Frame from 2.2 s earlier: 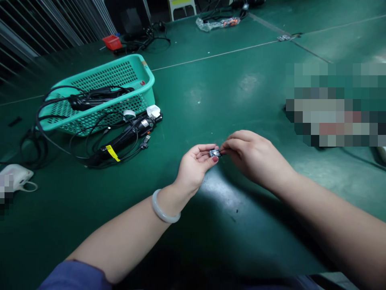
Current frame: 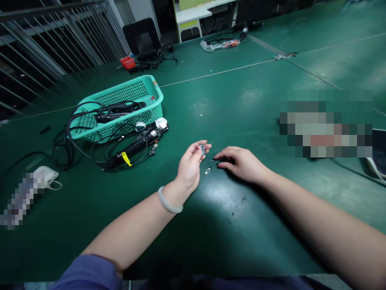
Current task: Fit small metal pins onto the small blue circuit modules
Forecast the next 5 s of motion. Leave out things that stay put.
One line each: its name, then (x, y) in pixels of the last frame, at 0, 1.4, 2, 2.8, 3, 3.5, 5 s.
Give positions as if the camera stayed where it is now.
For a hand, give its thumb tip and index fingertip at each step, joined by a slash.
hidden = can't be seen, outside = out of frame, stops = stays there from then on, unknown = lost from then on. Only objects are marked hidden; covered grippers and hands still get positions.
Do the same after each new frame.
small blue circuit module: (202, 150) (212, 156) (213, 156) (215, 155) (216, 155) (215, 156) (207, 153)
tiny metal pin: hidden (224, 163) (224, 163) (224, 163) (224, 163) (224, 163) (218, 153)
left hand: (201, 146)/(206, 143) (215, 157)/(214, 149) (214, 157)/(212, 151) (214, 159)/(216, 148) (213, 160)/(216, 148) (216, 160)/(215, 148) (211, 154)/(203, 152)
right hand: (219, 164)/(214, 160) (217, 153)/(218, 149) (216, 155)/(216, 156) (221, 153)/(218, 156) (220, 153)/(218, 155) (218, 153)/(216, 156) (221, 153)/(217, 157)

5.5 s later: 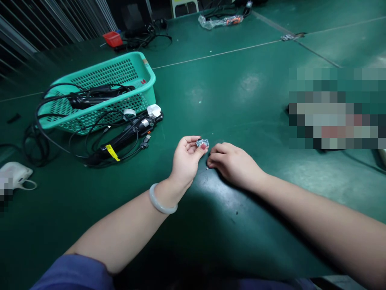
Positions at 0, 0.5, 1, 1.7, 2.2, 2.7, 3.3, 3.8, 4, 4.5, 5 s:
small blue circuit module: (203, 143) (204, 144) (210, 148) (212, 151) (203, 143) (210, 148) (212, 150) (211, 148) stops
small rectangular metal clip: (208, 168) (217, 171) (217, 171) (217, 171) (217, 171) (217, 171) (217, 171) (217, 171) (217, 171) (217, 164) (216, 163)
left hand: (207, 144)/(198, 139) (209, 146)/(200, 141) (218, 153)/(205, 147) (224, 158)/(208, 150) (206, 143)/(198, 142) (219, 153)/(205, 149) (222, 155)/(207, 150) (218, 151)/(206, 148) stops
right hand: (210, 162)/(209, 167) (218, 153)/(214, 152) (222, 146)/(221, 150) (220, 149)/(220, 152) (214, 161)/(210, 161) (219, 149)/(219, 151) (222, 148)/(217, 150) (229, 144)/(219, 145) (220, 165)/(217, 164) (221, 162)/(220, 165) (222, 160)/(221, 163)

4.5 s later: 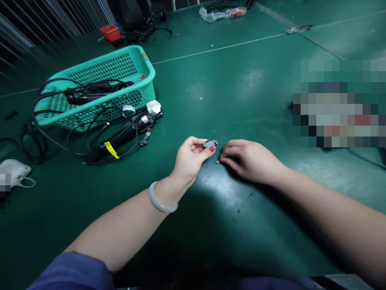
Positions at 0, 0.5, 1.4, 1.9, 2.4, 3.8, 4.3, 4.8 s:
small blue circuit module: (210, 144) (210, 144) (216, 151) (197, 143) (139, 167) (203, 140) (208, 140) (215, 144)
small rectangular metal clip: (218, 162) (218, 161) (218, 150) hidden hidden (216, 156) stops
left hand: (218, 148)/(205, 144) (217, 148)/(205, 144) (225, 157)/(212, 148) (197, 146)/(192, 142) (148, 168)/(141, 164) (205, 138)/(205, 136) (209, 137)/(210, 134) (219, 146)/(218, 137)
right hand: (223, 159)/(221, 163) (223, 157)/(223, 161) (226, 145)/(224, 149) (231, 139)/(228, 143) (231, 139)/(229, 144) (225, 151)/(221, 152) (225, 149)/(222, 154) (225, 145)/(226, 144)

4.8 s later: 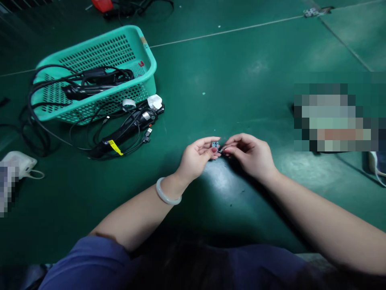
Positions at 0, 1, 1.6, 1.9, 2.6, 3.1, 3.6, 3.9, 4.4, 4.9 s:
small blue circuit module: (215, 146) (221, 149) (208, 140) (210, 141) (214, 145) (219, 149) (224, 157) (224, 156) (223, 155) (211, 143)
left hand: (218, 148)/(218, 139) (224, 155)/(225, 142) (208, 140)/(207, 134) (210, 141)/(208, 136) (218, 149)/(213, 140) (222, 154)/(218, 145) (227, 156)/(230, 149) (227, 157)/(231, 151) (224, 155)/(228, 149) (212, 142)/(214, 136)
right hand: (224, 148)/(225, 146) (228, 148)/(227, 144) (224, 152)/(224, 149) (225, 152)/(220, 153) (227, 148)/(224, 152) (229, 146)/(225, 149) (231, 150)/(228, 158) (231, 151)/(227, 160) (234, 148)/(227, 151) (229, 147)/(222, 143)

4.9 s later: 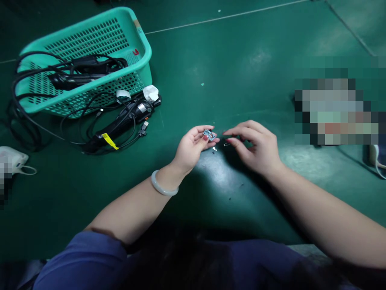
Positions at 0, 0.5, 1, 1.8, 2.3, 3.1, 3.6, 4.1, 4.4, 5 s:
small blue circuit module: (210, 135) (213, 138) (205, 131) (215, 139) (208, 133) (216, 142) (215, 141) (212, 136) stops
small rectangular metal clip: (215, 149) (214, 148) (214, 148) hidden hidden hidden hidden (226, 145) (225, 143) (222, 145)
left hand: (211, 135)/(212, 129) (217, 137)/(217, 132) (204, 132)/(203, 128) (221, 143)/(213, 135) (211, 135)/(204, 131) (224, 145)/(213, 139) (223, 146)/(212, 139) (217, 140)/(207, 134) stops
right hand: (228, 139)/(221, 136) (222, 145)/(213, 138) (216, 149)/(214, 148) (225, 137)/(219, 137) (214, 151)/(214, 153) (228, 142)/(220, 142) (228, 145)/(218, 132) (229, 142)/(226, 138) (231, 139)/(226, 143) (223, 145)/(222, 142)

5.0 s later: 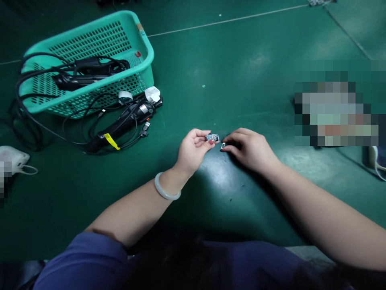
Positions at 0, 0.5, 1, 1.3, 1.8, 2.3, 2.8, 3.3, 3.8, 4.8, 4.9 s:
small blue circuit module: (212, 138) (211, 139) (206, 136) (207, 137) (209, 137) (209, 137) (215, 139) (216, 143) (202, 133) (154, 160) (156, 159)
small rectangular metal clip: (223, 146) (215, 147) (213, 146) (213, 150) (216, 150) (217, 152) (227, 138) (218, 141) (201, 147) (168, 159) (168, 159)
left hand: (217, 140)/(209, 135) (216, 140)/(207, 135) (212, 136)/(202, 133) (213, 138)/(204, 133) (211, 140)/(205, 134) (211, 139)/(205, 134) (218, 144)/(211, 137) (224, 149)/(216, 140) (203, 135)/(200, 129) (160, 162)/(161, 154) (159, 161)/(161, 153)
right hand: (223, 146)/(223, 144) (223, 144)/(215, 143) (220, 148)/(212, 152) (221, 149)/(213, 148) (220, 151)/(221, 154) (221, 153)/(219, 151) (232, 138)/(231, 141) (225, 142)/(221, 145) (229, 135)/(225, 137) stops

